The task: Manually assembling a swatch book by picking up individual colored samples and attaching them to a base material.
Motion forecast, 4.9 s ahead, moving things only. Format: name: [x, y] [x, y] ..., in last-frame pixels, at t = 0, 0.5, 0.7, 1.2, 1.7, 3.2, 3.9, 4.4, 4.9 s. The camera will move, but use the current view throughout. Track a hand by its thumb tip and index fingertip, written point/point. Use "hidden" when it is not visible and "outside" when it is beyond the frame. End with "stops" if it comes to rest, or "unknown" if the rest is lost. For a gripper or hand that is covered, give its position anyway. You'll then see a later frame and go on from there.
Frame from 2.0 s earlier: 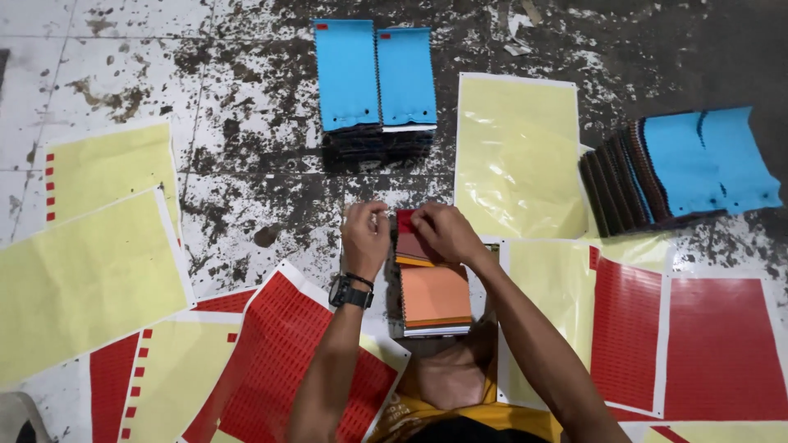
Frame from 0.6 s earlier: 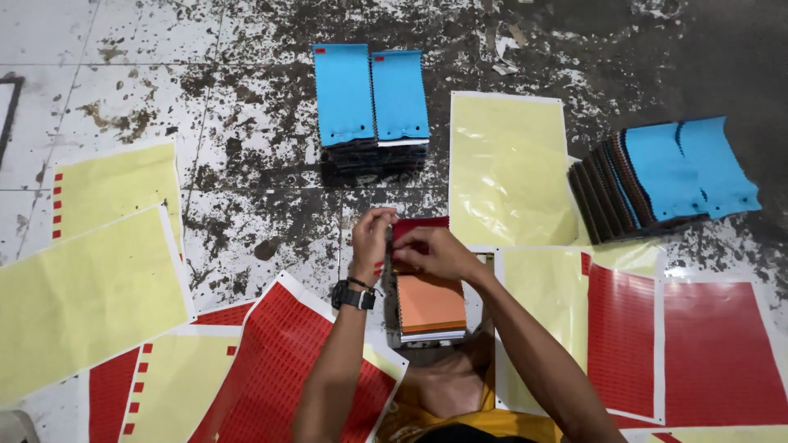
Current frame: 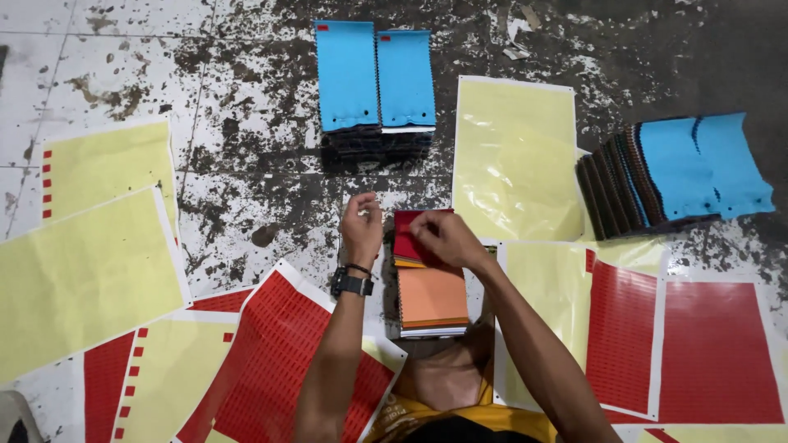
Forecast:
left hand: [373, 207]/[375, 196] [405, 226]/[398, 210] [406, 224]/[398, 212] [396, 217]/[391, 208] [377, 191]/[403, 194] [392, 213]/[388, 202] [397, 222]/[408, 220] stops
right hand: [416, 235]/[411, 231] [414, 227]/[414, 227] [416, 227]/[415, 224] [419, 214]/[424, 218] [408, 259]/[404, 256] [425, 216]/[432, 219] [430, 268]/[413, 227] [430, 239]/[422, 219] [439, 312]/[430, 298]

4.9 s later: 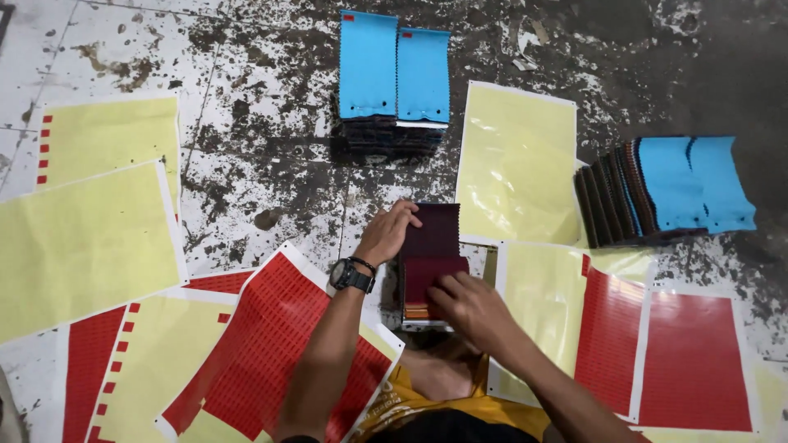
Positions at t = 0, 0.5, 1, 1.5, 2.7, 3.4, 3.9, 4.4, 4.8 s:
half-used red sticker sheet: [571, 329] [571, 329] [549, 343] [558, 355] stops
left hand: [406, 213]/[419, 215] [416, 209]/[424, 212] [544, 301]/[551, 294] [541, 318]/[544, 290] [541, 296]/[527, 268] [555, 290]/[541, 252] [535, 287]/[526, 256] [533, 289]/[527, 262] [534, 291]/[531, 264]
right hand: [442, 305]/[434, 291] [451, 307]/[456, 280] [551, 280]/[555, 283] [544, 292]/[551, 291] [545, 279]/[547, 283] [542, 301]/[542, 290] [537, 278]/[545, 280] stops

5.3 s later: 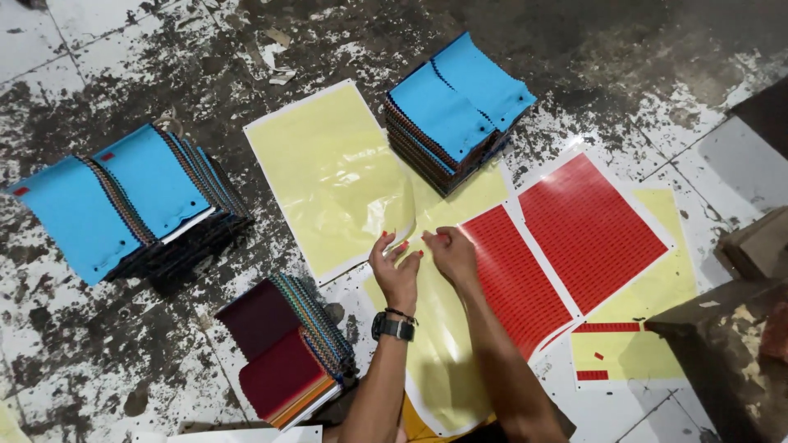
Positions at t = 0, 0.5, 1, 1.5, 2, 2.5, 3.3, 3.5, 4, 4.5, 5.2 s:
multicolored fabric swatch book: [283, 348] [283, 348] [283, 348] [283, 348] [283, 348] [298, 346] [303, 344] [305, 342] [308, 340] [317, 331] [303, 342]
small red sticker: [420, 253] [404, 257] [277, 298] [237, 343] [247, 311] [251, 303] hidden hidden hidden hidden hidden
small red sticker: hidden hidden [254, 284] [209, 325] hidden hidden [232, 311] [227, 319] [249, 305] hidden hidden
left hand: [418, 254]/[392, 236] [384, 252]/[368, 241] [248, 312]/[277, 302] [203, 341]/[238, 334] [226, 353]/[232, 338] [245, 330]/[246, 314] [242, 333]/[221, 311] [235, 334]/[218, 312] [236, 332]/[221, 305] [243, 319]/[251, 307] [224, 340]/[212, 322]
right hand: [421, 236]/[436, 234] [417, 238]/[420, 236] [311, 309]/[310, 293] [250, 346]/[247, 342] [261, 314]/[260, 310] [265, 304]/[266, 298] [257, 297]/[272, 296] [282, 323]/[278, 311] [257, 304]/[259, 303] [276, 292]/[280, 285] [288, 323]/[282, 313]

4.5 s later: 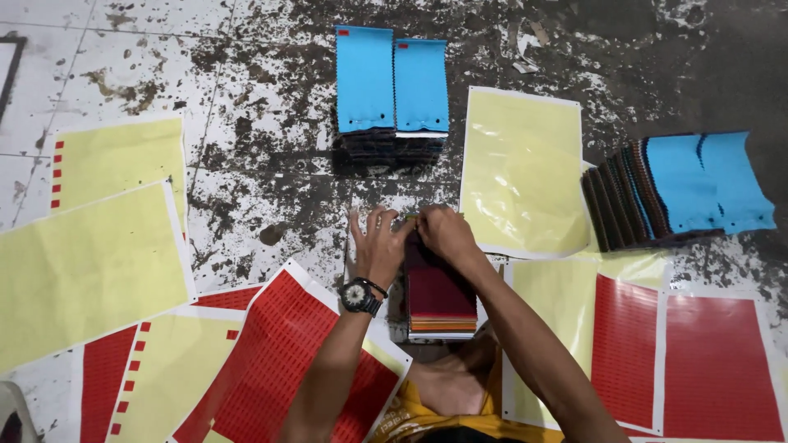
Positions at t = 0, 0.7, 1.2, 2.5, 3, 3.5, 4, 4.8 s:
left hand: [399, 228]/[410, 224] [386, 233]/[394, 214] [399, 236]/[406, 214] [397, 231]/[412, 227] [389, 229]/[392, 211] [403, 232]/[403, 214] [398, 235]/[411, 228] [390, 232]/[403, 216]
right hand: [420, 227]/[423, 224] [435, 255]/[436, 245] [422, 239]/[420, 235] [429, 228]/[426, 216] [429, 261]/[428, 245] [423, 241]/[421, 238] [426, 228]/[426, 229] [429, 221]/[434, 224]

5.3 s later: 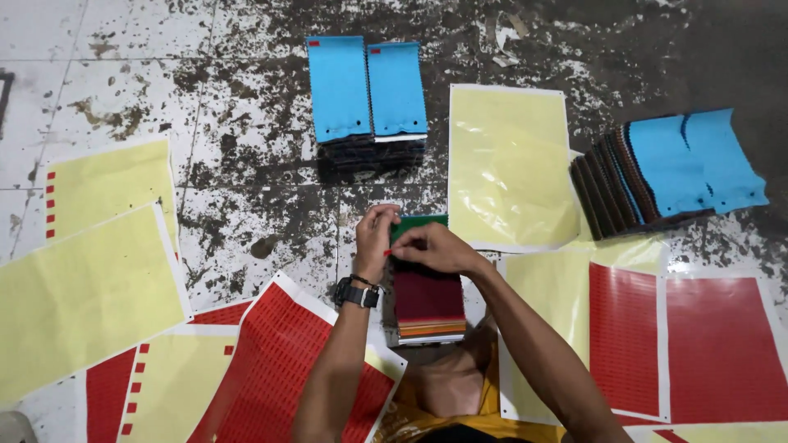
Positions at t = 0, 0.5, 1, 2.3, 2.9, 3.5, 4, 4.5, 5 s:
multicolored fabric swatch book: [427, 282] [427, 282] [428, 280] [429, 279] [427, 275] [426, 277] [412, 256] stops
mostly full red sticker sheet: [281, 382] [281, 382] [281, 382] [281, 382] [281, 382] [281, 382] [270, 373] stops
small red sticker: [387, 252] [400, 229] hidden hidden hidden hidden hidden hidden hidden
left hand: [390, 211]/[400, 208] [377, 233]/[382, 226] [388, 232]/[397, 230] [404, 230]/[401, 232] [402, 245]/[407, 239] [404, 251]/[404, 233] [316, 332]/[312, 313] [338, 339]/[333, 329] [338, 336]/[342, 334]
right hand: [400, 257]/[396, 253] [409, 233]/[408, 232] [408, 233]/[411, 233] [435, 259]/[435, 252] [433, 248]/[431, 239] [437, 244]/[436, 225] [350, 327]/[345, 317] [340, 327]/[346, 314] [350, 325]/[352, 309]

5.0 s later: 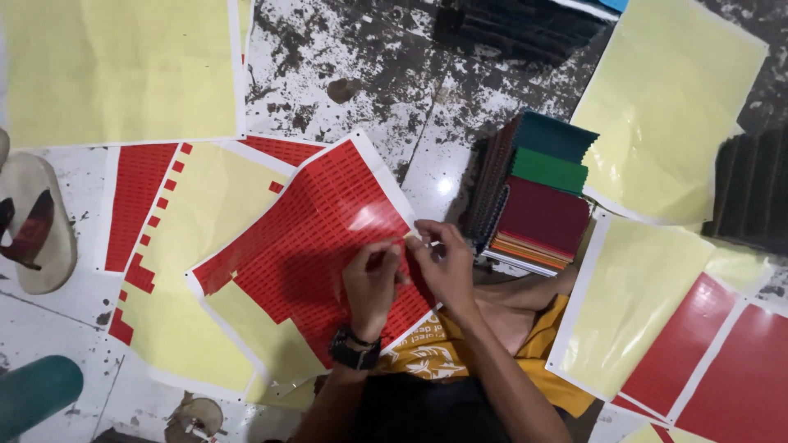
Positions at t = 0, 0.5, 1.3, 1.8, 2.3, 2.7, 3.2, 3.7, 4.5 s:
mostly full red sticker sheet: [318, 258] [317, 262] [314, 261] [318, 263] [318, 265] [325, 270] [328, 272] [308, 275] [308, 275]
small red sticker: hidden hidden hidden hidden hidden hidden hidden [432, 212] [564, 179]
left hand: [395, 246]/[398, 245] [382, 248]/[384, 242] [394, 248]/[369, 222] [381, 239]/[353, 215] [394, 237]/[355, 206] [369, 231]/[342, 216] [370, 232]/[344, 220] [417, 214]/[429, 217] [516, 192]/[511, 166]
right hand: [411, 240]/[417, 224] [402, 240]/[407, 235] [402, 240]/[407, 231] [397, 230]/[404, 222] [405, 231]/[399, 233] [386, 229]/[400, 218] [393, 225]/[400, 222] [454, 246]/[464, 226] [575, 195]/[571, 188]

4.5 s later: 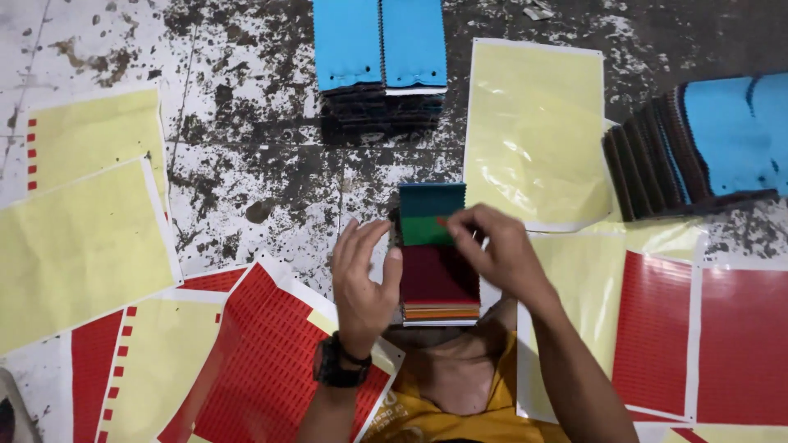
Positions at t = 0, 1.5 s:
small red sticker: [442, 221] [412, 188]
left hand: [394, 248]/[393, 225] [385, 200]/[399, 186]
right hand: [452, 233]/[450, 227] [434, 193]/[428, 183]

